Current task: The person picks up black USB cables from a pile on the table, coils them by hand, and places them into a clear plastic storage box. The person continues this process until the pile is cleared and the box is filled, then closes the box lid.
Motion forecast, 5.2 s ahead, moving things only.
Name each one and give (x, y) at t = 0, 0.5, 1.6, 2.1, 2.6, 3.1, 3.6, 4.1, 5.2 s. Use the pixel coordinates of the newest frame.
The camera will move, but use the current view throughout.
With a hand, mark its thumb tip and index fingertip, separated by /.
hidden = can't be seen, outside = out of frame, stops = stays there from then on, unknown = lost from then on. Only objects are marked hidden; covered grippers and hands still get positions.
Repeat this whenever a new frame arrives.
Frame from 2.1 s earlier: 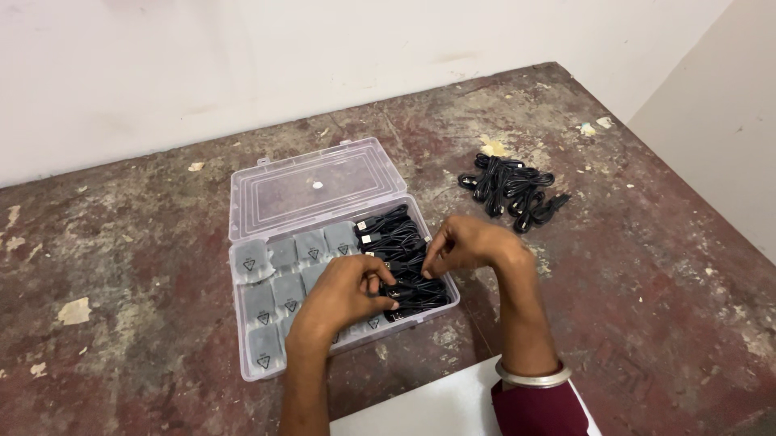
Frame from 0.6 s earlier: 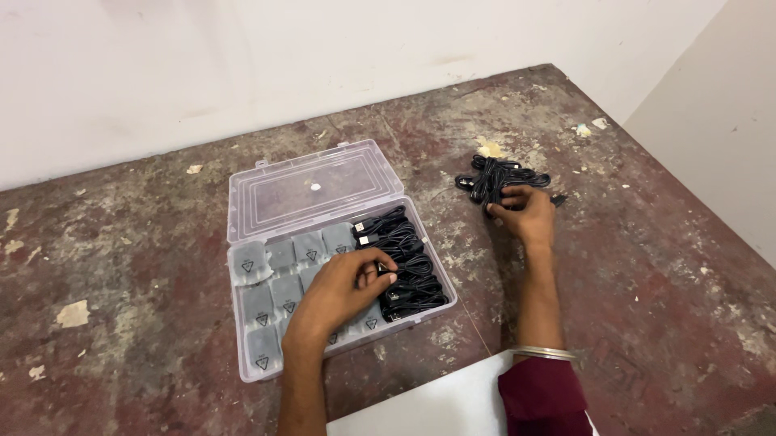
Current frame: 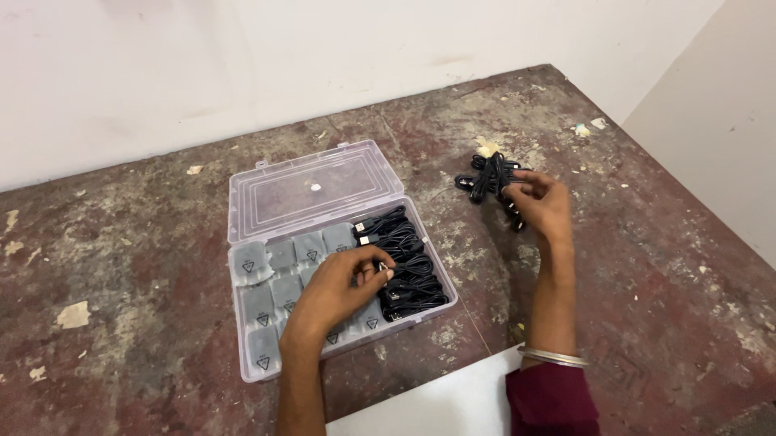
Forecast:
coiled black USB cable: (500, 182) (455, 184) (384, 231) (375, 232) (397, 244) (403, 255) (403, 270) (405, 275) (408, 280)
left hand: (389, 277)/(391, 268) (390, 276)/(391, 268) (389, 252)/(380, 210) (375, 229)/(357, 217) (377, 243)/(371, 232) (383, 266)/(376, 246) (383, 283)/(380, 266) (385, 289)/(382, 272) (387, 294)/(380, 278)
right hand: (508, 190)/(514, 175) (480, 199)/(479, 182) (396, 247)/(381, 199) (396, 264)/(386, 221) (416, 260)/(411, 238) (429, 270)/(429, 256) (427, 273)/(425, 262) (427, 279)/(426, 268) (425, 281)/(427, 264)

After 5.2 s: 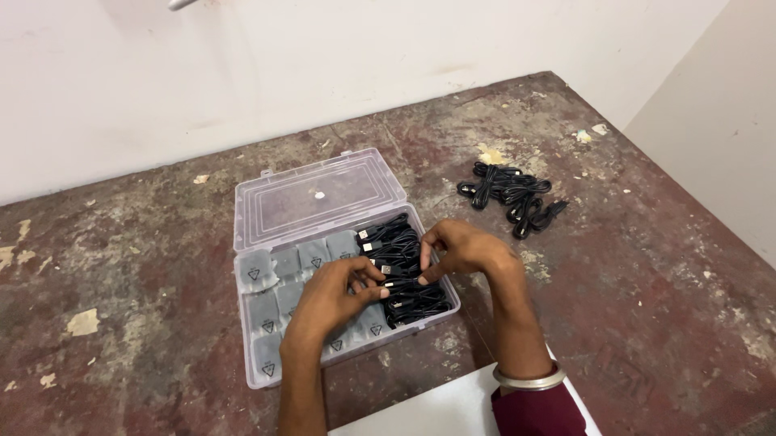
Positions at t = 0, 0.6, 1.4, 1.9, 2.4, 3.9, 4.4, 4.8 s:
coiled black USB cable: (484, 189) (484, 189) (484, 189) (484, 189) (483, 191) (442, 190) (407, 198) (381, 223)
left hand: (388, 299)/(381, 283) (388, 296)/(371, 286) (384, 296)/(373, 281) (381, 292)/(372, 275) (380, 281)/(372, 271) (374, 272)/(373, 267) (373, 263)/(371, 252) (387, 252)/(372, 212)
right hand: (426, 286)/(428, 269) (424, 285)/(432, 266) (429, 245)/(432, 247) (457, 226)/(467, 208) (451, 229)/(470, 200) (449, 211)/(455, 204) (423, 206)/(415, 181) (389, 234)/(388, 198)

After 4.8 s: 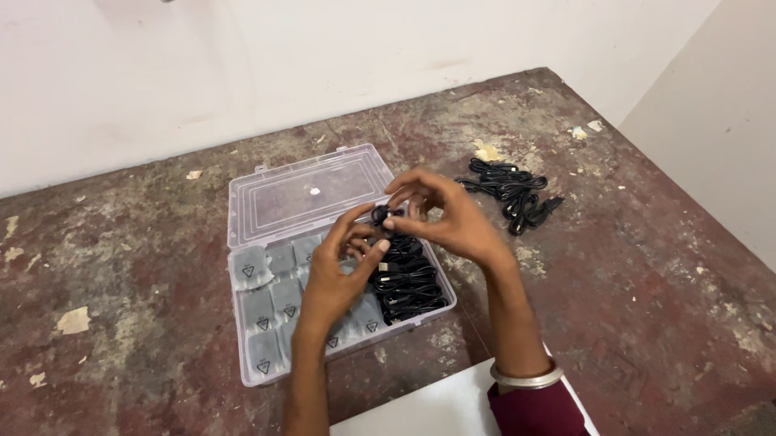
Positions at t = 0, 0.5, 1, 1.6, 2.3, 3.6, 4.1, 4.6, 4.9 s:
coiled black USB cable: (481, 187) (481, 187) (481, 187) (481, 187) (481, 187) (481, 187) (478, 186) (472, 194) (467, 204)
left hand: (388, 247)/(373, 206) (377, 240)/(366, 212) (364, 235)/(358, 206) (363, 242)/(352, 210) (367, 247)/(355, 217) (372, 252)/(360, 221) (374, 251)/(361, 218) (369, 248)/(344, 205) (373, 252)/(350, 207)
right hand: (390, 228)/(389, 193) (385, 212)/(377, 195) (401, 226)/(387, 197) (410, 228)/(401, 204) (410, 230)/(407, 206) (418, 201)/(414, 197) (468, 203)/(475, 181) (469, 205)/(478, 180) (464, 213)/(472, 195)

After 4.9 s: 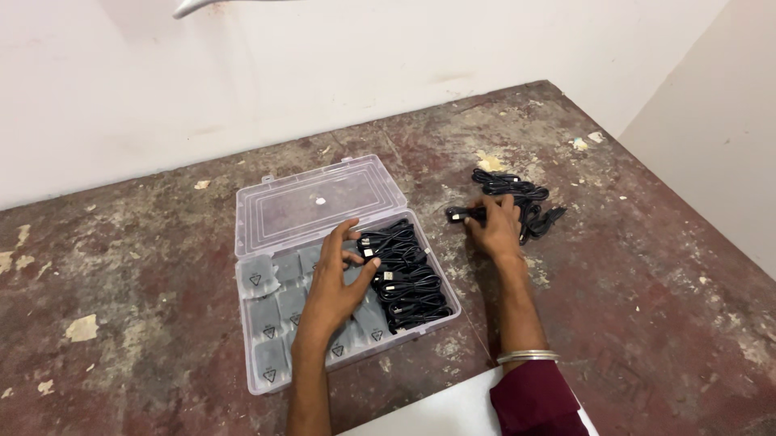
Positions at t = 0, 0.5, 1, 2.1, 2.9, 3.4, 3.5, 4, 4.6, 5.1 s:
coiled black USB cable: (469, 214) (459, 198) (415, 223) (390, 248) stops
left hand: (377, 263)/(355, 218) (375, 255)/(338, 206) (385, 258)/(370, 221) (362, 262)/(366, 239) (368, 254)/(361, 234) (372, 258)/(370, 239) (374, 260)/(371, 243) (376, 261)/(370, 246) (373, 263)/(371, 238) (374, 260)/(375, 250)
right hand: (467, 223)/(474, 205) (458, 200)/(459, 196) (414, 234)/(413, 216) (399, 258)/(390, 245) (414, 255)/(408, 239) (412, 246)/(408, 221) (411, 245)/(409, 215) (411, 246)/(412, 228) stops

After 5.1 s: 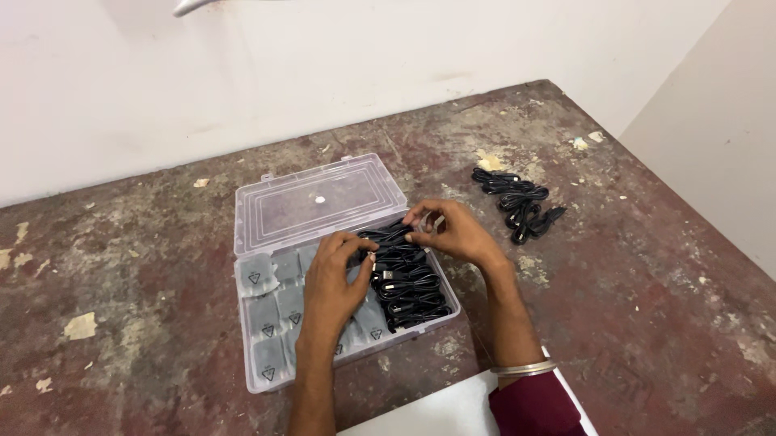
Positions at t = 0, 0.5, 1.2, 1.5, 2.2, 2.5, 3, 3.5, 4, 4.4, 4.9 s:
coiled black USB cable: (547, 220) (547, 220) (547, 215) (547, 190) (427, 215) (406, 251) (408, 272) (414, 288) (415, 302) (417, 310) (417, 310)
left hand: (373, 256)/(373, 246) (371, 259)/(371, 246) (371, 259)/(369, 246) (370, 260)/(369, 247) (375, 254)/(370, 234) (391, 262)/(383, 232) (393, 278)/(388, 273) (395, 303)/(397, 287) (394, 314)/(393, 301) (394, 323)/(396, 310) (388, 303)/(392, 286)
right hand: (408, 241)/(407, 227) (458, 213)/(465, 196) (543, 221)/(555, 197) (546, 196)/(572, 181) (444, 218)/(440, 196) (427, 251)/(415, 232) (433, 274)/(420, 265) (437, 283)/(428, 275) (436, 297)/(432, 285) (438, 305)/(435, 290) (445, 275)/(449, 268)

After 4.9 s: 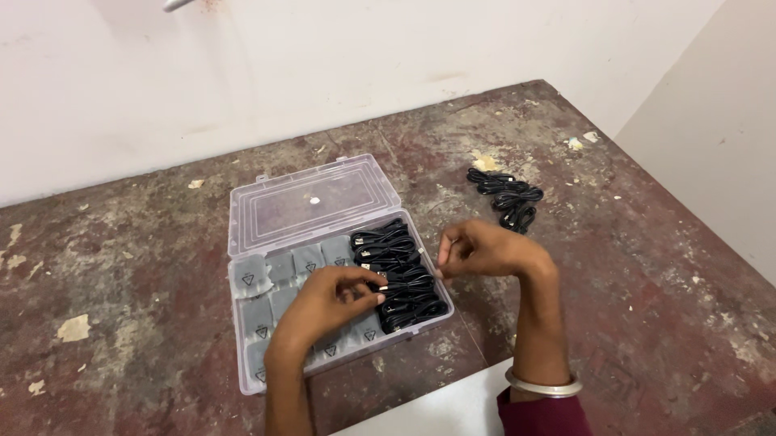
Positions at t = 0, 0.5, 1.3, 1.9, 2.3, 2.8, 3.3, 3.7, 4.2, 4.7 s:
coiled black USB cable: (524, 222) (524, 220) (525, 219) (474, 179) (376, 215) (370, 224) (388, 240) (402, 263) (407, 291) (409, 299)
left hand: (382, 304)/(385, 286) (373, 287)/(377, 273) (378, 286)/(379, 270) (380, 252)/(374, 231) (384, 241)/(373, 213) (375, 245)/(371, 222) (372, 245)/(371, 229) (386, 282)/(382, 258) (392, 315)/(384, 288) (393, 322)/(388, 294)
right hand: (439, 276)/(443, 269) (487, 223)/(495, 211) (512, 228)/(534, 206) (470, 200)/(481, 178) (378, 233)/(383, 214) (387, 242)/(375, 214) (412, 246)/(408, 231) (433, 263)/(432, 258) (433, 288)/(433, 280) (438, 294)/(437, 287)

